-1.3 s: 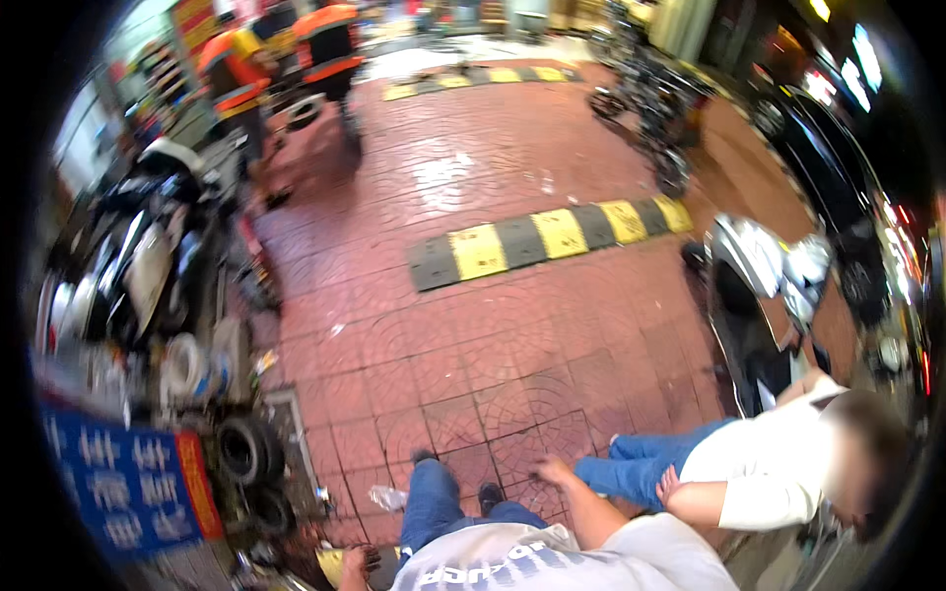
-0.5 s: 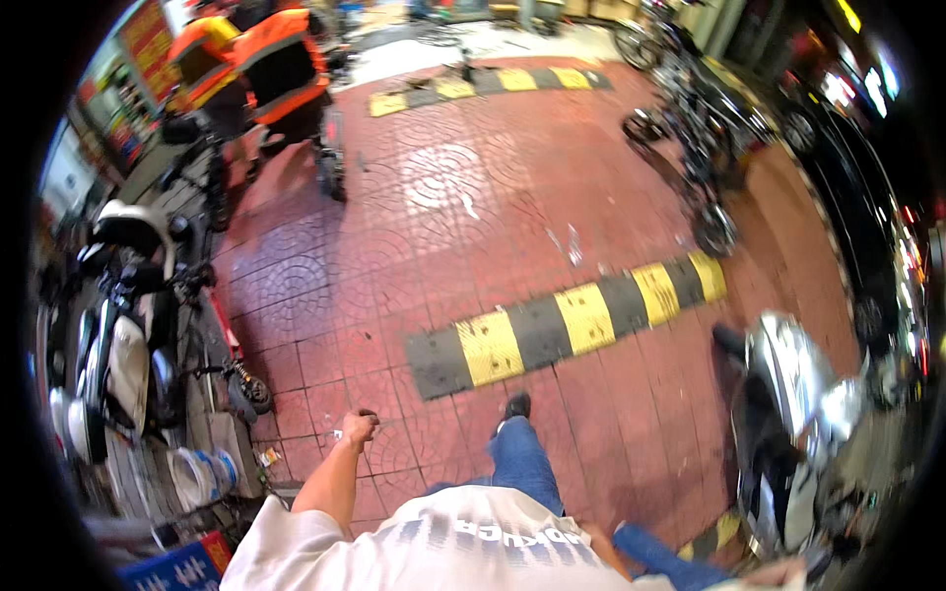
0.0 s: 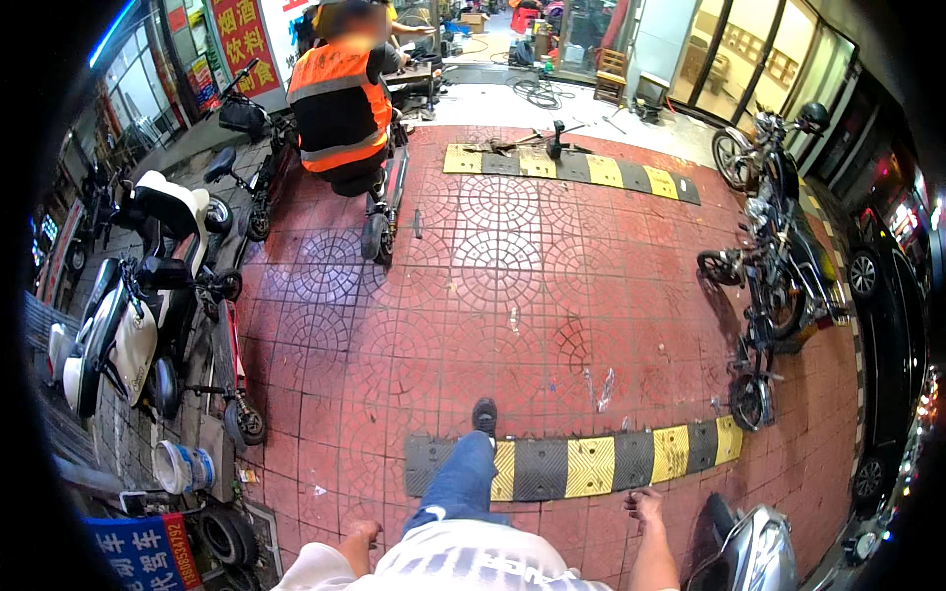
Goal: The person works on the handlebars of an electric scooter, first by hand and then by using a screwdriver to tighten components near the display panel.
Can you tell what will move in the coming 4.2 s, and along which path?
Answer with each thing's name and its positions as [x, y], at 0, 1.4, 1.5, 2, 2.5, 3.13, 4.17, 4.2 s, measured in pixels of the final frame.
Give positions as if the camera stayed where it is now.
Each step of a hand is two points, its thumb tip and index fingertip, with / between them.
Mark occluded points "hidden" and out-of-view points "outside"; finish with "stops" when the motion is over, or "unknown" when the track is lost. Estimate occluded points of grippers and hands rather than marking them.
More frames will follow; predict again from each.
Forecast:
black and red electric scooter with seat: [386, 195] [386, 195] [386, 195] [386, 195] [386, 195] [382, 188] [403, 170] [403, 170]
left hand: [377, 528]/[374, 528] [497, 235]/[495, 244] [499, 207]/[496, 217] [463, 124]/[460, 132] [428, 69]/[425, 75] [403, 77]/[404, 85] [401, 85]/[396, 88] [400, 86]/[394, 89]
right hand: [629, 495]/[626, 495] [653, 169]/[653, 173] [639, 154]/[639, 158] [583, 111]/[583, 115] [505, 59]/[506, 63] [424, 56]/[425, 60] [335, 75]/[330, 80] [335, 75]/[330, 80]

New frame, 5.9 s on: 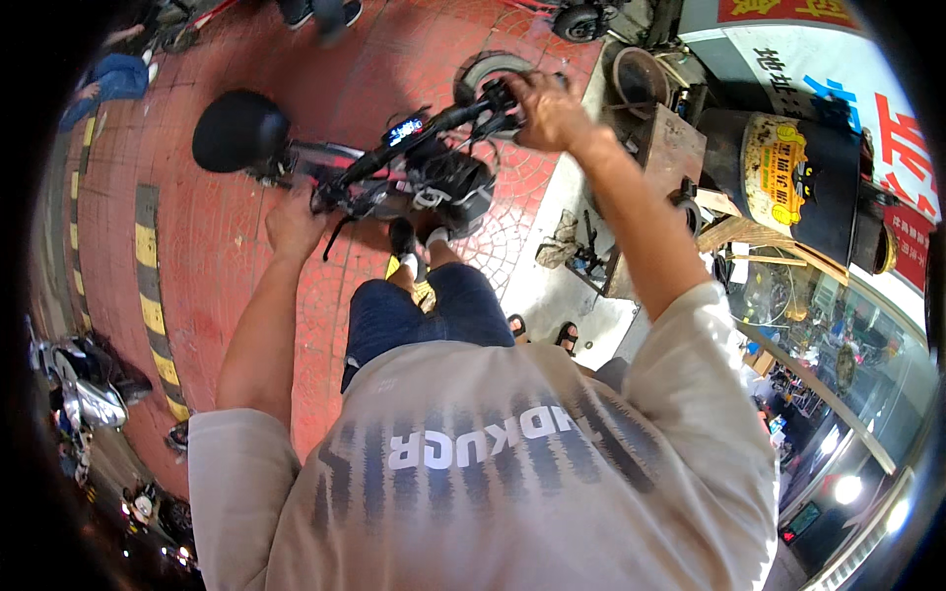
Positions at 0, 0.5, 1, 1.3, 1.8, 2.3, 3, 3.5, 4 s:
black and red electric scooter with seat: [399, 170] [363, 166] [373, 158] [377, 147] [376, 144] [355, 174] [268, 197] [262, 176] [270, 184]
left hand: [320, 207]/[313, 187] [317, 200]/[310, 186] [315, 203]/[316, 200] [320, 199]/[320, 196] [336, 227]/[332, 223] [362, 336]/[357, 322] [220, 126]/[221, 107] [188, 125]/[196, 126] [214, 115]/[221, 108]
right hand: [521, 128]/[514, 76] [525, 315]/[539, 317] [403, 418]/[403, 419] [384, 419]/[384, 413] [449, 362]/[466, 353] [372, 325]/[418, 309] [291, 337]/[300, 317] [267, 312]/[272, 296] [237, 329]/[252, 323]

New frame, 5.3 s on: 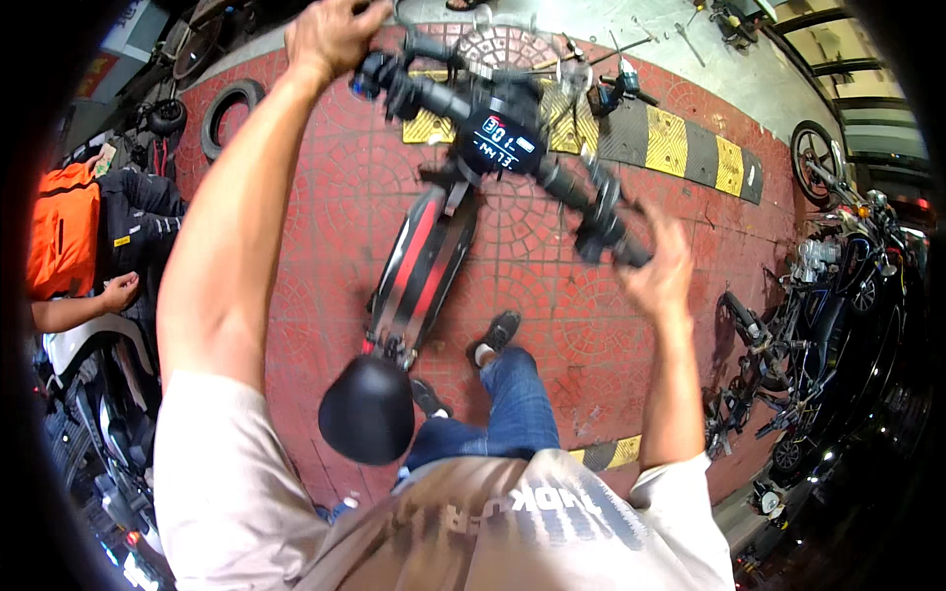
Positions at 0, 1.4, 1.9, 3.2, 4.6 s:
black and red electric scooter with seat: [443, 214] [501, 61] [488, 53] [431, 77] [431, 77]
left hand: [375, 11]/[361, 13] outside outside [486, 9]/[486, 27] outside
right hand: [625, 254]/[643, 198] [700, 6]/outside outside outside outside

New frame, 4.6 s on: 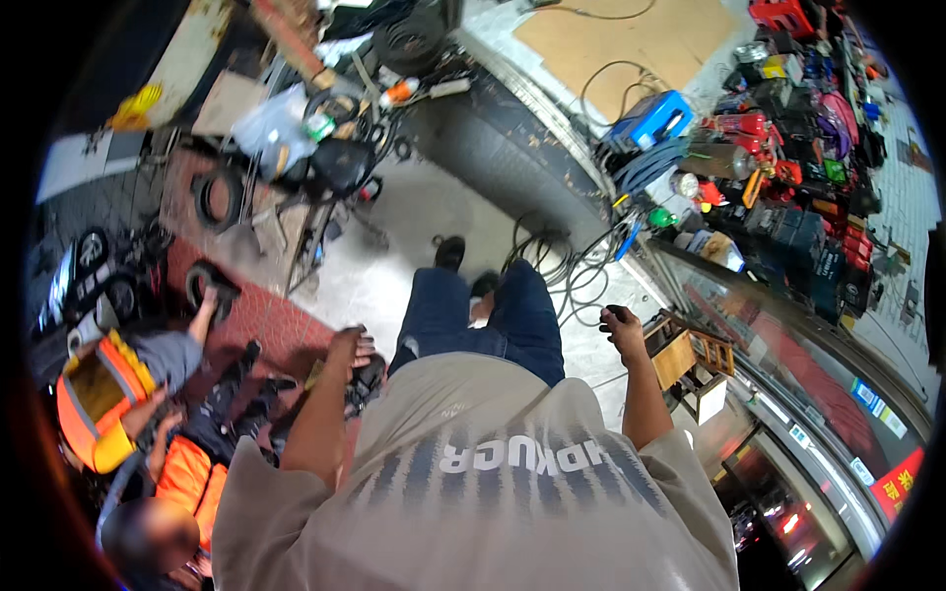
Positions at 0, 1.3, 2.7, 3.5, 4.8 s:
left hand: [361, 327]/[367, 332] [469, 11]/[474, 20] [589, 1]/[590, 11] outside outside
right hand: [603, 309]/[603, 309] [698, 6]/[693, 7] outside outside outside

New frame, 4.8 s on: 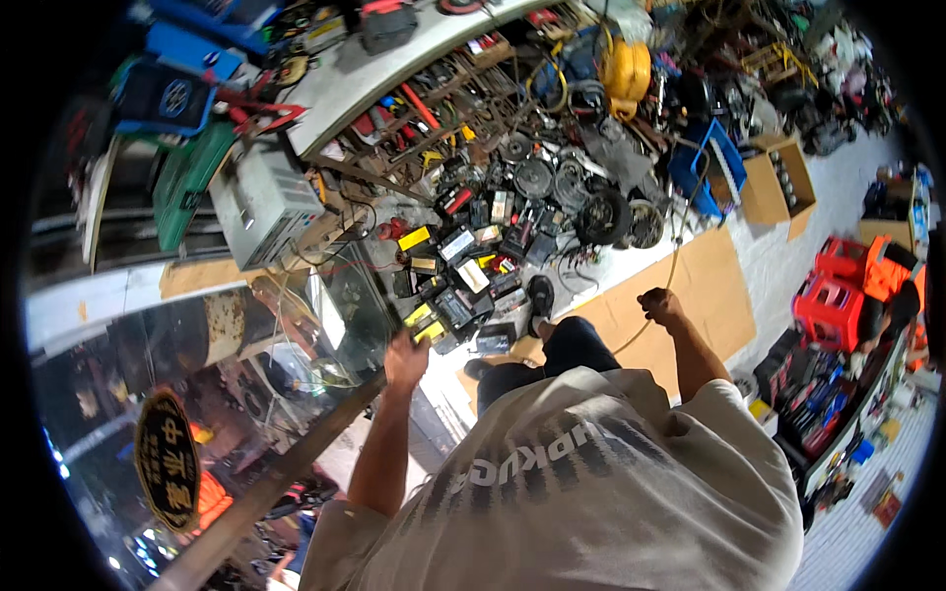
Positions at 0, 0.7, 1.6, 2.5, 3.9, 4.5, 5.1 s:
hex key set in orange holder: hidden hidden hidden [526, 291] [407, 540] [411, 548] [416, 532]
left hand: [422, 336]/[411, 330] [285, 98]/[276, 77] [253, 101]/[228, 108] [456, 232]/[449, 218] [406, 544]/[396, 531] [405, 559]/[400, 536] [416, 542]/[409, 523]
right hand: [638, 297]/[643, 306] [495, 234]/[491, 233] [394, 159]/[396, 159] [529, 284]/[532, 289] [392, 533]/[388, 524] [396, 541]/[389, 528] [406, 520]/[412, 512]

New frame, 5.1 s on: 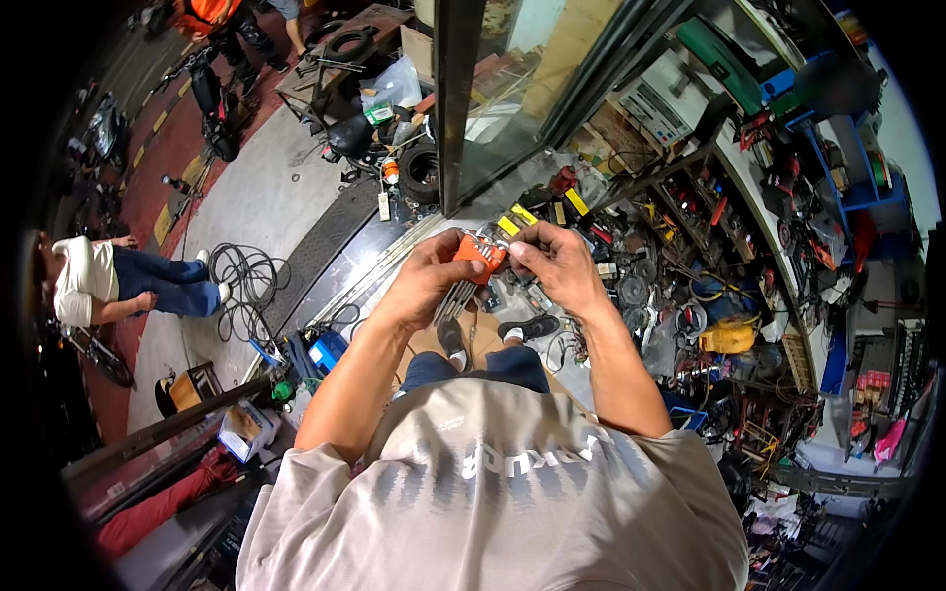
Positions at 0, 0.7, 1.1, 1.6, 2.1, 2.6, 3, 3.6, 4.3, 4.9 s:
hex key set in orange holder: [475, 263] [467, 267] [470, 261] [498, 288] [557, 292] [634, 284] [654, 274] [615, 233] hidden hidden
single metal hex key: hidden hidden [493, 244] [592, 211] [577, 283] hidden hidden hidden hidden hidden
left hand: [484, 267]/[485, 251] [479, 269]/[481, 255] [485, 264]/[481, 252] [505, 295]/[506, 286] [554, 305]/[563, 287] [637, 291]/[630, 283] [736, 170]/[736, 160] [737, 164]/[734, 143] [724, 152]/[723, 131] [725, 160]/[724, 143]
right hand: [514, 248]/[516, 253] [503, 247]/[504, 259] [492, 249]/[501, 237] [599, 200]/[599, 199] [592, 271]/[575, 277] [647, 298]/[633, 301] [656, 277]/[648, 280] [611, 225]/[610, 223] [768, 297]/[770, 307] [755, 320]/[750, 328]

